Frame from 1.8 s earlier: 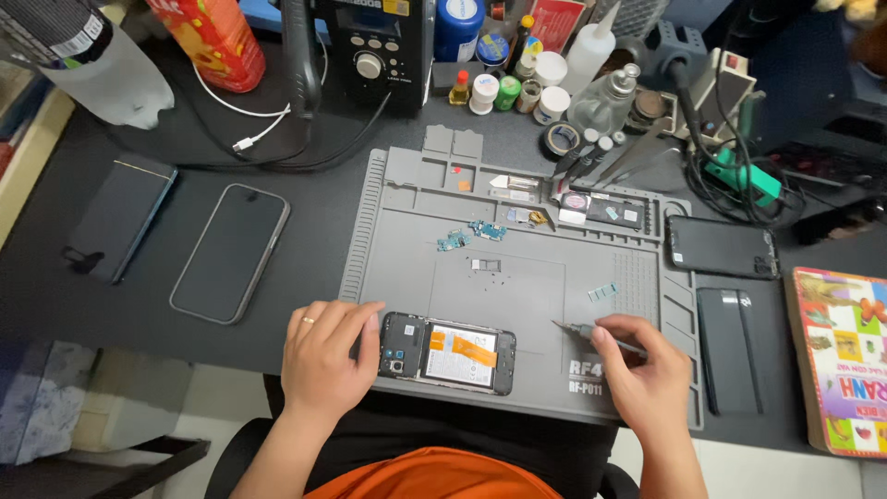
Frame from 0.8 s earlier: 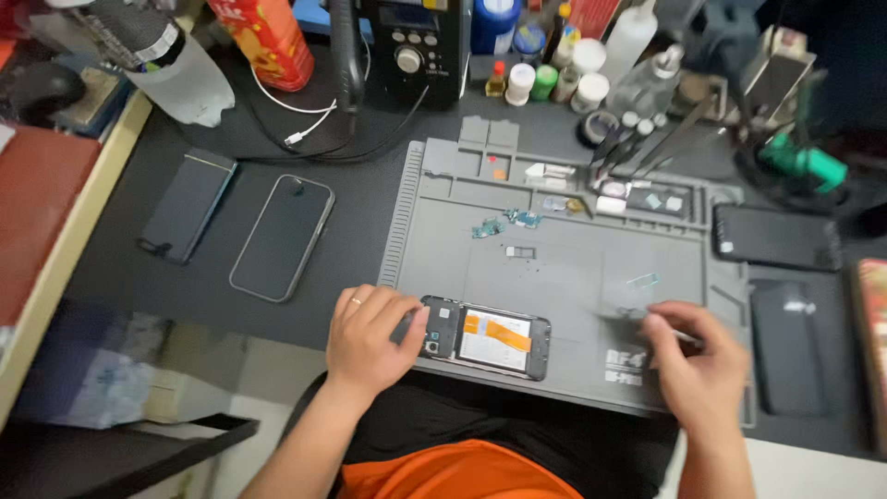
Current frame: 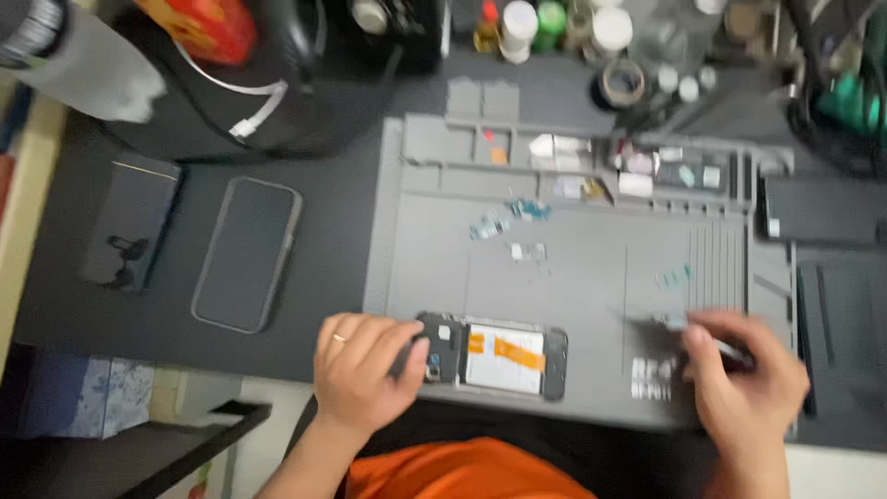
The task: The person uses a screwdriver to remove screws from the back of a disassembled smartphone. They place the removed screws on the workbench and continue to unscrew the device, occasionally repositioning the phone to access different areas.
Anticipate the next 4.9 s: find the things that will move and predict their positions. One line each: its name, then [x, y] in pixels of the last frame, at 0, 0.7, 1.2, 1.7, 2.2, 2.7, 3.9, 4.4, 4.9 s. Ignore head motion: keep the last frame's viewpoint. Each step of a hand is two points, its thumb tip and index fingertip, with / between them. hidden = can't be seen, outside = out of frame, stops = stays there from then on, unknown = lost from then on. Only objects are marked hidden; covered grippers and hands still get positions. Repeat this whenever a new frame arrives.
opened smartphone with exposed battery and orange flex cable: [492, 356] [492, 356] [494, 357] [582, 345] [538, 319] [491, 326] stops
precision screwdriver: [700, 335] [691, 332] [689, 330] [695, 328] [717, 334] [739, 353] [600, 351] [600, 323] [632, 301]
left hand: [421, 341]/[418, 331] [517, 397]/[511, 307] [517, 401]/[502, 328] [593, 353]/[568, 327] [543, 274]/[485, 277] [508, 260]/[436, 275] [551, 273]/[516, 279] [534, 267]/[504, 274] [360, 447]/[401, 420]
right hand: [698, 325]/[698, 318] [692, 324]/[691, 322] [684, 324]/[686, 320] [693, 322]/[693, 317] [715, 328]/[720, 319] [734, 336]/[740, 336] [564, 341]/[566, 316] [574, 348]/[569, 338] [567, 339]/[579, 331]

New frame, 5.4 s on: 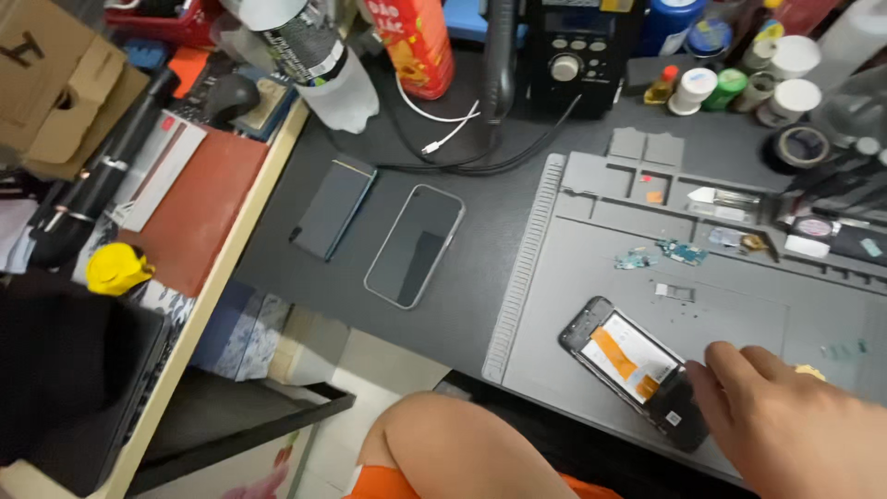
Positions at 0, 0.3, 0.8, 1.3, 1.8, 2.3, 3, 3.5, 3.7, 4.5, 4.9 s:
precision screwdriver: [793, 374] [811, 382] [761, 390] [766, 380] [758, 384] [750, 388] [763, 392] [760, 407] [757, 407] [787, 406] [746, 400]
left hand: [607, 431]/[550, 424] [708, 459]/[686, 462] [680, 338]/[649, 320] [642, 345]/[654, 356] [632, 342]/[646, 355] [632, 342]/[648, 356] [630, 342]/[645, 356] [665, 347]/[645, 349] [682, 293]/[666, 298] [654, 419]/[658, 366] [679, 391]/[660, 365]
right hand: [695, 366]/[731, 388] [693, 383]/[720, 380] [714, 374]/[743, 393] [704, 377]/[711, 367] [712, 384]/[711, 375] [732, 402]/[707, 381] [718, 401]/[707, 377] [735, 402]/[731, 396] [729, 401]/[731, 395] [735, 407]/[733, 384] [727, 400]/[726, 390]

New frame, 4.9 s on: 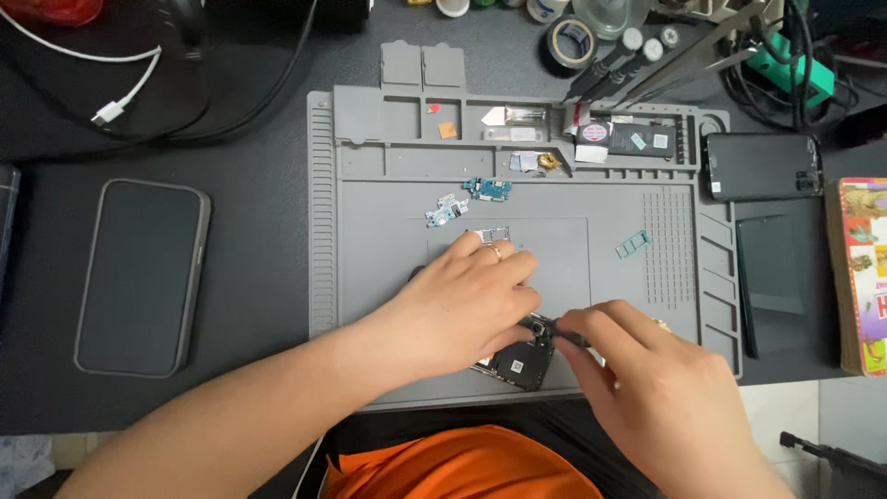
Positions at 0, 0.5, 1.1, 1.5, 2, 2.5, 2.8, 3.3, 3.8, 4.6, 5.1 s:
opened smartphone with exposed battery and orange flex cable: [496, 352] [482, 337] [482, 337] [498, 348] stops
precision screwdriver: [585, 337] [600, 340] [612, 337] [608, 333] [588, 334] [592, 338] [589, 340] [616, 345] [614, 345] [596, 345] [603, 348]
left hand: [527, 334]/[504, 316] [525, 258]/[507, 254] [524, 286]/[506, 279] [527, 320]/[500, 320] [511, 312]/[498, 321] [506, 308]/[497, 320] [504, 303]/[495, 319] [495, 301]/[492, 318] [497, 300]/[492, 317] [494, 303]/[495, 318] [503, 304]/[494, 319]
right hand: [570, 342]/[567, 332] [578, 339]/[584, 336] [563, 333]/[574, 323] [571, 354]/[564, 312] [566, 354]/[557, 303] [585, 340]/[580, 333] [573, 341]/[571, 331] [597, 346]/[598, 344] [596, 342]/[602, 343] [582, 364]/[582, 325] [593, 353]/[595, 345]

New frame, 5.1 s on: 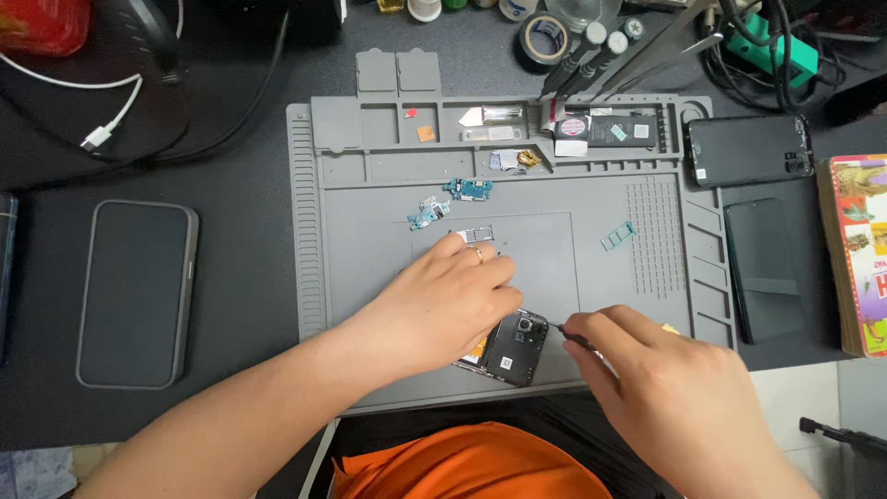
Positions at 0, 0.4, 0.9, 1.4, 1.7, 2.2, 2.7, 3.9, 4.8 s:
precision screwdriver: [586, 341] [583, 340] [582, 336] [579, 334] [579, 334] [590, 336] [608, 366] [596, 358] [594, 357]
right hand: [576, 346]/[579, 338] [564, 341]/[567, 332] [562, 338]/[565, 326] [558, 337]/[564, 327] [555, 336]/[561, 327] [565, 338]/[570, 324] [586, 367]/[592, 358] [563, 378]/[566, 359] [574, 375]/[570, 357]

